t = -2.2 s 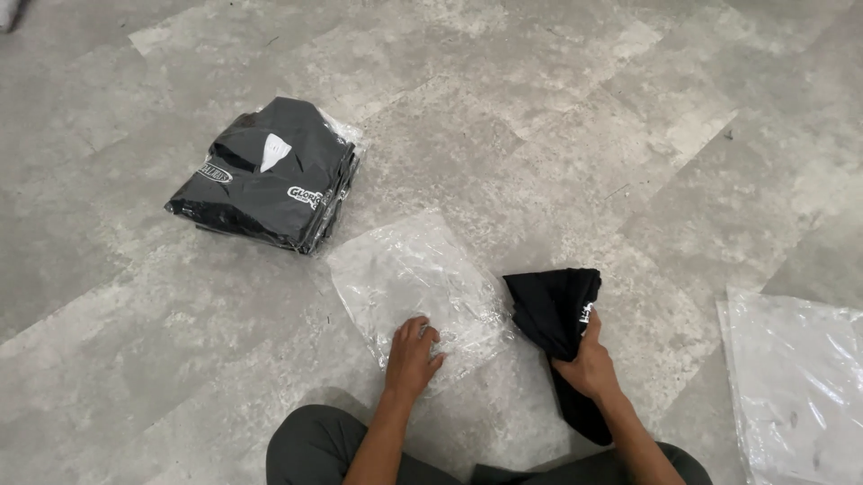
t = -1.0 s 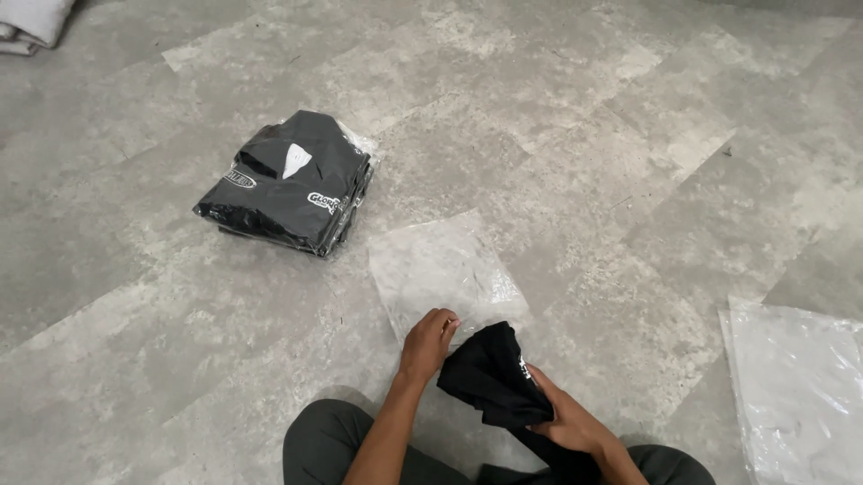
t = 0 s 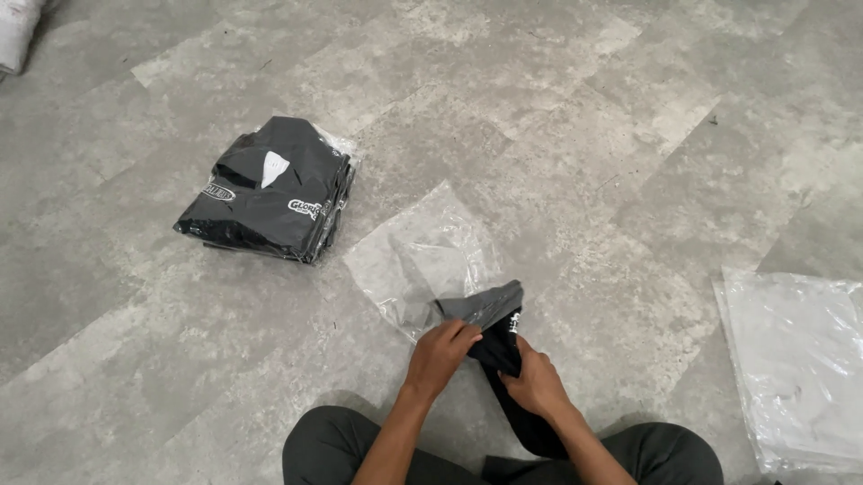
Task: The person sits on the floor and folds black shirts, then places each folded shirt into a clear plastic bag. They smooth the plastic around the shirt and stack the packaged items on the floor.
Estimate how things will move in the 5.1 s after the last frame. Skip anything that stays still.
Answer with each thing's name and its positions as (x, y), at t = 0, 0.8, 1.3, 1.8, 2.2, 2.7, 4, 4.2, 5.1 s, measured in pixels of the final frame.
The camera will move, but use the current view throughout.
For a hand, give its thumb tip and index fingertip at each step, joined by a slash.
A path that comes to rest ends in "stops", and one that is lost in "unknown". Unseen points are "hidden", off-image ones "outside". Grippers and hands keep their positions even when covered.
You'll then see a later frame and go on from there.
folded black shirt: (499, 344) (485, 323) (479, 327) (446, 272) (444, 280) (447, 281) (457, 282) stops
clear plastic bag: (431, 267) (451, 287) (452, 287) (451, 286) (446, 286) (451, 291) (457, 290) stops
left hand: (477, 334)/(474, 337) (467, 357)/(407, 348) (467, 381)/(444, 362) (468, 380)/(445, 364) (463, 377)/(444, 364) (465, 383)/(446, 368) (456, 356)/(459, 349) (454, 360)/(457, 350) (469, 351)/(472, 343)
right hand: (502, 373)/(507, 343) (495, 355)/(500, 337) (491, 376)/(503, 320) (460, 314)/(470, 274) (452, 324)/(490, 272) (432, 336)/(440, 289) (452, 315)/(453, 281) (451, 307)/(451, 273) (503, 340)/(517, 325)

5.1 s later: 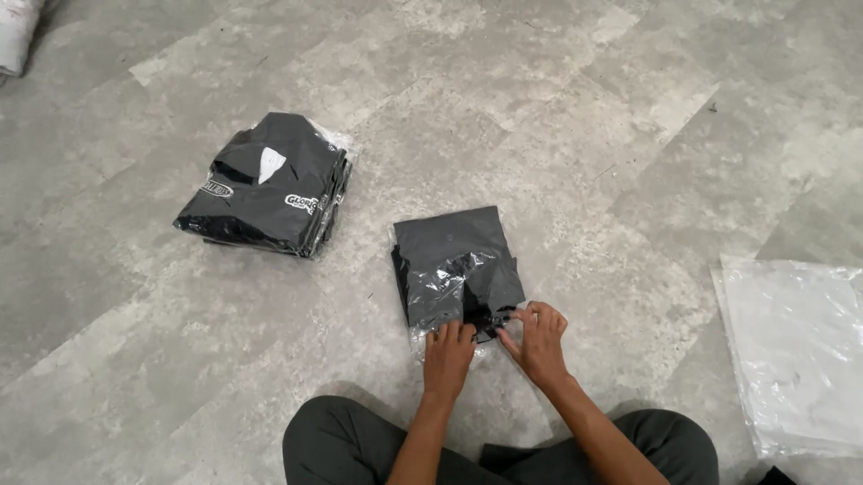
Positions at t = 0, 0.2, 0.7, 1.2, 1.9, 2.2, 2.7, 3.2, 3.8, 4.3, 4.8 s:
left hand: (467, 340)/(470, 332) (462, 347)/(465, 343) (468, 378)/(460, 350) (456, 362)/(450, 363) (447, 327)/(439, 328) (435, 339)/(432, 334) (416, 332)/(414, 333) (418, 330)/(403, 325) (411, 328)/(390, 330) (443, 305)/(430, 279) (471, 307)/(458, 264)
right hand: (501, 328)/(513, 313) (498, 338)/(498, 337) (497, 360)/(502, 343) (520, 354)/(518, 347) (510, 321)/(512, 322) (512, 320)/(517, 315) (514, 318)/(518, 315) (524, 309)/(530, 307) (532, 304)/(540, 306) (499, 299)/(498, 277) (468, 308)/(458, 265)

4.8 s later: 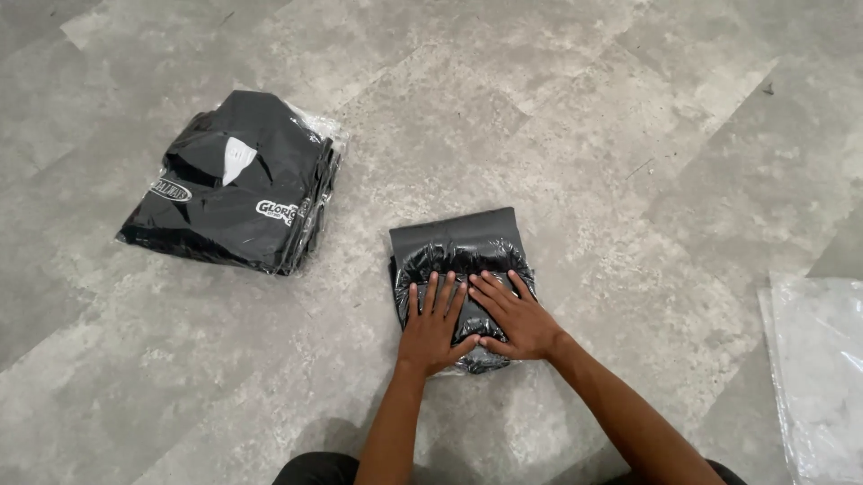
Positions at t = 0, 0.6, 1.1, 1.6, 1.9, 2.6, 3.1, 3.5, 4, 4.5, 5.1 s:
folded black shirt: (461, 286) (460, 288) (463, 291) (460, 294) (461, 292) (459, 297) (477, 343) (507, 350) (512, 368) (506, 359) (504, 358)
clear plastic bag: (461, 288) (460, 291) (463, 294) (460, 297) (461, 294) (459, 299) (477, 341) (506, 346) (510, 362) (505, 355) (503, 353)
left hand: (480, 336)/(465, 285) (479, 334)/(466, 285) (479, 320)/(465, 284) (461, 294)/(442, 254) (459, 293)/(442, 253) (496, 389)/(500, 355) (506, 407)/(507, 377) (486, 367)/(486, 334) (418, 342)/(398, 310) (498, 360)/(491, 323) (499, 360)/(490, 322)
right hand: (476, 341)/(466, 290) (474, 338)/(465, 290) (477, 304)/(465, 277) (465, 289)/(469, 250) (471, 281)/(469, 246) (455, 244)/(453, 227) (498, 377)/(484, 374) (534, 434)/(522, 416) (492, 432)/(504, 397) (505, 362)/(517, 322) (505, 360)/(514, 321)

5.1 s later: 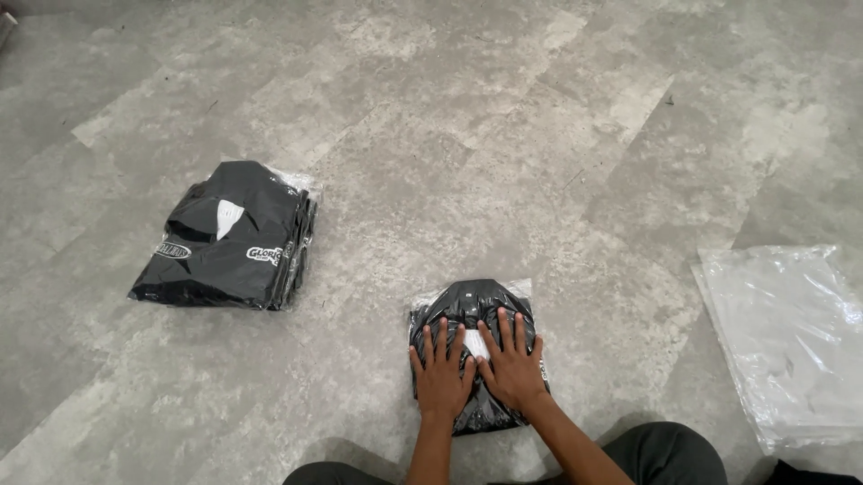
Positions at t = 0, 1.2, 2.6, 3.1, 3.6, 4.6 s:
folded black shirt: (476, 354) (479, 393) (483, 393) (414, 369) (208, 411) (203, 394)
clear plastic bag: (476, 352) (479, 390) (483, 390) (413, 366) (208, 407) (203, 390)
left hand: (472, 358)/(461, 325) (431, 388)/(426, 384) (438, 384)/(414, 369) (367, 361)/(348, 345) (135, 414)/(121, 400) (219, 373)/(207, 355)
right hand: (478, 357)/(482, 322) (520, 378)/(532, 362) (522, 383)/(538, 367) (457, 357)/(470, 339) (261, 389)/(277, 368) (348, 390)/(340, 371)

